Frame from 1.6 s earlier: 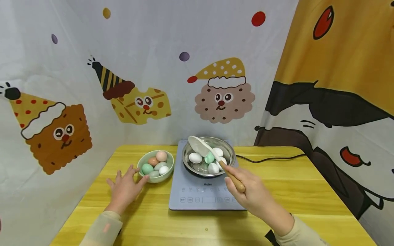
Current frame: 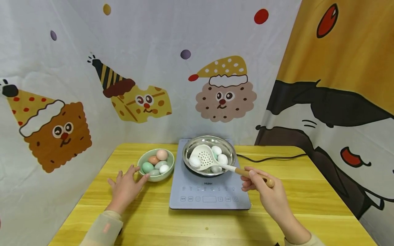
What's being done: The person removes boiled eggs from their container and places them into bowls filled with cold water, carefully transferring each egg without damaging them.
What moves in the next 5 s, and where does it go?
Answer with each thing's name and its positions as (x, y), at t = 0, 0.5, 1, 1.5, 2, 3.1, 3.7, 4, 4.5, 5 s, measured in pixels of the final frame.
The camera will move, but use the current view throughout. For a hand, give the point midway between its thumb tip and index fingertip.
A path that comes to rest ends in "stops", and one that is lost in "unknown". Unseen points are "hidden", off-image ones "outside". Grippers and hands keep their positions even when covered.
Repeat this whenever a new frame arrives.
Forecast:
white slotted spoon with wooden handle: (218, 164) (218, 164) (204, 158) (171, 171) (167, 174) (233, 155) (219, 159) (220, 162) (221, 160) (188, 160)
white egg: (195, 162) (196, 158) (183, 151) (154, 158) (167, 160) stops
white egg: (216, 169) (216, 169) (216, 169) (216, 169) (216, 169) (216, 169) (196, 164) (196, 159) (195, 154) (164, 156)
right hand: (249, 171) (253, 167) (243, 163) (207, 171) (201, 172) (259, 179) (253, 167) (258, 162) (259, 161) (222, 160)

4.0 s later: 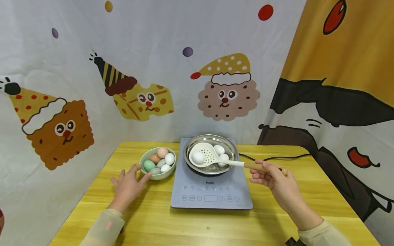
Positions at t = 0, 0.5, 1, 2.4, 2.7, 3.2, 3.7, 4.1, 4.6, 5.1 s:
white slotted spoon with wooden handle: (222, 161) (223, 160) (190, 159) (228, 140) (231, 150) (226, 156) (220, 162) (221, 162) (208, 153) (182, 161)
white egg: (198, 158) (197, 153) (166, 155) (148, 164) stops
mint green egg: (210, 158) (210, 158) (210, 158) (210, 158) (210, 158) (206, 162) (197, 162) (196, 156) (182, 145) (158, 157)
right hand: (260, 162) (262, 162) (224, 160) (245, 165) (250, 176) (247, 183) (251, 176) (257, 164) (242, 158) (209, 166)

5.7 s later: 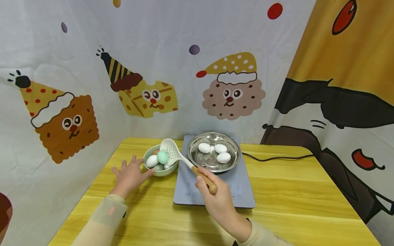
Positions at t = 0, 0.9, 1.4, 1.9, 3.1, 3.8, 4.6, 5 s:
white slotted spoon with wooden handle: (183, 159) (239, 135) (226, 144) (220, 154) (181, 160) (180, 157) (199, 138) (243, 141)
mint green egg: (163, 157) (160, 165) stops
white egg: (204, 148) (204, 148) (204, 148) (198, 156) (156, 153) (156, 151) (159, 155) (159, 155)
right hand: (199, 174) (257, 162) (241, 167) (243, 173) (216, 161) (208, 159) (222, 161) (262, 164)

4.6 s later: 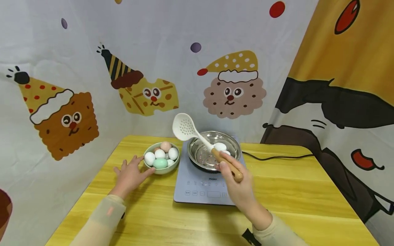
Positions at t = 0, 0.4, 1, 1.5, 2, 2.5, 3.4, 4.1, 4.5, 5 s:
white slotted spoon with wooden handle: (200, 137) (244, 140) (223, 151) (225, 159) (224, 159) (207, 147) (188, 145) (244, 140) (231, 150) (220, 157)
white egg: (220, 147) (220, 147) (201, 152) (201, 160) (199, 154) (183, 140) (167, 152) stops
white egg: (225, 154) (225, 154) (225, 154) (225, 154) (225, 154) (225, 154) (225, 154) (225, 154) (209, 151) (199, 159)
right hand: (223, 160) (263, 163) (240, 170) (256, 178) (260, 161) (243, 152) (201, 162) (262, 163) (250, 171) (243, 181)

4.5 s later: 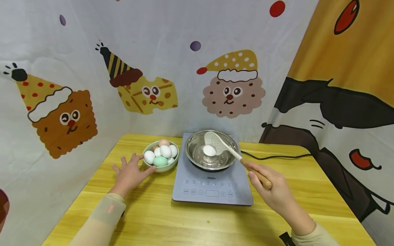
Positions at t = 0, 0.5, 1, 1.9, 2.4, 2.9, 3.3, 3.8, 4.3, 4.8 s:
white slotted spoon with wooden handle: (230, 149) (219, 156) (220, 158) (223, 161) (222, 158) (201, 145) (182, 137) (175, 129) (171, 128) (178, 120)
white egg: (209, 150) (199, 159) (200, 160) (199, 158) (200, 153) (181, 140) (160, 137) (154, 134) (152, 144) (152, 145)
left hand: (150, 163) (151, 163) (150, 162) (150, 162) (150, 161) (149, 161) (146, 163) (142, 163) stops
right hand: (249, 171) (242, 181) (243, 183) (258, 166) (258, 157) (238, 144) (212, 131) (201, 123) (192, 123) (205, 121)

